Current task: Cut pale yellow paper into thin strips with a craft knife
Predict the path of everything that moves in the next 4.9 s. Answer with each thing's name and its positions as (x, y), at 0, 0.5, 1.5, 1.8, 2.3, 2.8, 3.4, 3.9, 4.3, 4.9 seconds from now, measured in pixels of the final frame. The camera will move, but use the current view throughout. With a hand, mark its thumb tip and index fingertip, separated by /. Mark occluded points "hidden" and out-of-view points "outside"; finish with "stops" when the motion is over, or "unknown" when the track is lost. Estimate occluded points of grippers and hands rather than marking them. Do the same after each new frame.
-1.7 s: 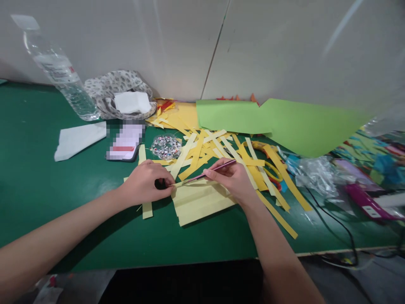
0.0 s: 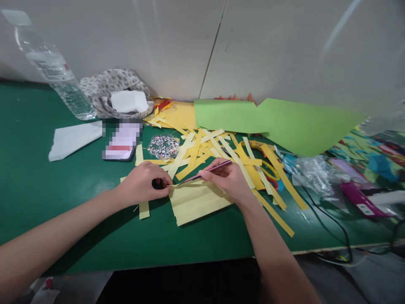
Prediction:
purple craft knife: (208, 171) (215, 169) (209, 173) (212, 172) (213, 171) (216, 170) (210, 173) (202, 176) (201, 175) (209, 171)
right hand: (199, 174)/(207, 173) (206, 170)/(213, 170) (198, 177)/(204, 176) (202, 175)/(208, 174) (202, 174)/(209, 173) (202, 172)/(210, 173) (198, 176)/(206, 175) (192, 178)/(199, 177) (192, 177)/(199, 177) (197, 174)/(205, 174)

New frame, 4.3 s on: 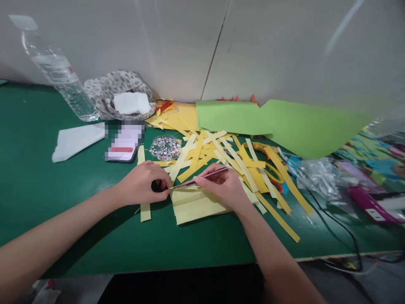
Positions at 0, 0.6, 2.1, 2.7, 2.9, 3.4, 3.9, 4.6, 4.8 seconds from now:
purple craft knife: (203, 177) (211, 174) (214, 174) (213, 173) (213, 174) (213, 175) (214, 174) (214, 174) (210, 176)
left hand: (167, 189)/(169, 190) (166, 190)/(167, 190) (169, 189)/(168, 190) (169, 188)/(168, 189) (172, 188)/(171, 187) (177, 208)/(185, 197) (177, 208)/(184, 197) (164, 184)/(165, 182) (165, 186)/(166, 187)
right hand: (194, 180)/(201, 179) (199, 177)/(207, 176) (203, 176)/(210, 175) (202, 176)/(209, 176) (202, 177)/(209, 176) (202, 178)/(209, 178) (203, 176)/(210, 177) (202, 175)/(208, 176) (199, 179)/(203, 177)

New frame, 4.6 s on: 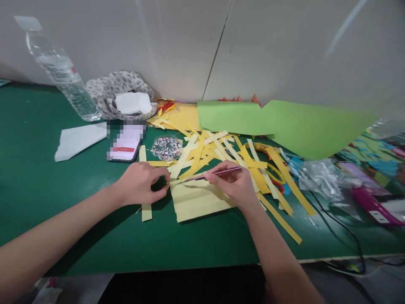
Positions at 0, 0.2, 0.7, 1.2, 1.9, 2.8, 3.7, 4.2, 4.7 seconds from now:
purple craft knife: (215, 174) (211, 176) (210, 178) (207, 179) (205, 178) (206, 179) (206, 180) (211, 179) (206, 179)
left hand: (165, 184)/(167, 182) (166, 186)/(167, 187) (166, 190)/(169, 190) stops
right hand: (203, 175)/(209, 176) (200, 179)/(205, 177) (200, 180)/(203, 179) (198, 181)/(199, 180) (197, 179)/(199, 180) (198, 182)/(200, 181) (198, 181)/(199, 182) (202, 181)/(204, 181) (199, 181)/(201, 182)

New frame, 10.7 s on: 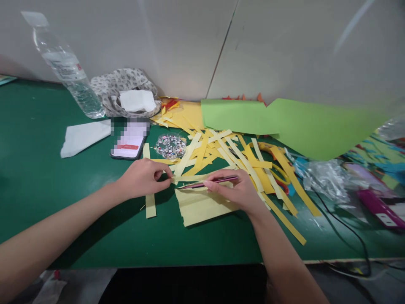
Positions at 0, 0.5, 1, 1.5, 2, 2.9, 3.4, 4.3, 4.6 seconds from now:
purple craft knife: (210, 182) (210, 182) (216, 176) (217, 174) (225, 176) (250, 166) (226, 167) (253, 179) (248, 180)
pale yellow paper sheet: (208, 205) (208, 205) (209, 205) (210, 205) (210, 200) (206, 196) (202, 202) (207, 203) (206, 201)
pale yellow paper strip: (200, 177) (183, 141) (185, 150) stops
left hand: (168, 178)/(168, 179) (159, 151)/(155, 150) (176, 185)/(171, 183) (182, 193)/(175, 190) (177, 184)/(174, 185) (170, 185)/(169, 187) (176, 189)/(175, 185) (180, 191)/(179, 193) (181, 194)/(180, 195)
right hand: (204, 183)/(204, 186) (204, 182)/(204, 186) (208, 177)/(210, 178) (209, 176)/(213, 175) (216, 174)/(220, 175) (224, 180)/(232, 174) (209, 193)/(213, 183) (232, 190)/(234, 195) (241, 191)/(234, 196)

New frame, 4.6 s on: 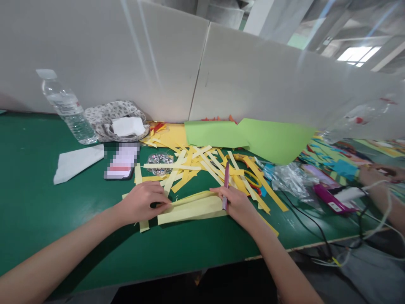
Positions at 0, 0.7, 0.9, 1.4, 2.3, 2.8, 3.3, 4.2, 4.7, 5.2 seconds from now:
purple craft knife: (226, 186) (217, 190) (204, 187) (195, 195) (224, 189) (222, 186) (231, 186) (207, 191) (208, 192) (224, 188)
pale yellow paper sheet: (193, 208) (191, 216) (190, 216) (185, 220) (191, 215) stops
left hand: (171, 204)/(170, 206) (163, 209)/(161, 207) (163, 209)/(161, 208) (163, 210)/(164, 209) (164, 210)/(167, 207) stops
right hand: (222, 197)/(217, 202) (220, 171)/(214, 191) (195, 178)/(204, 187) (186, 192)/(197, 197) (215, 186)/(225, 190) (213, 184)/(222, 188) (224, 182)/(233, 186) (196, 190)/(207, 194) (200, 189)/(211, 193) (216, 185)/(225, 189)

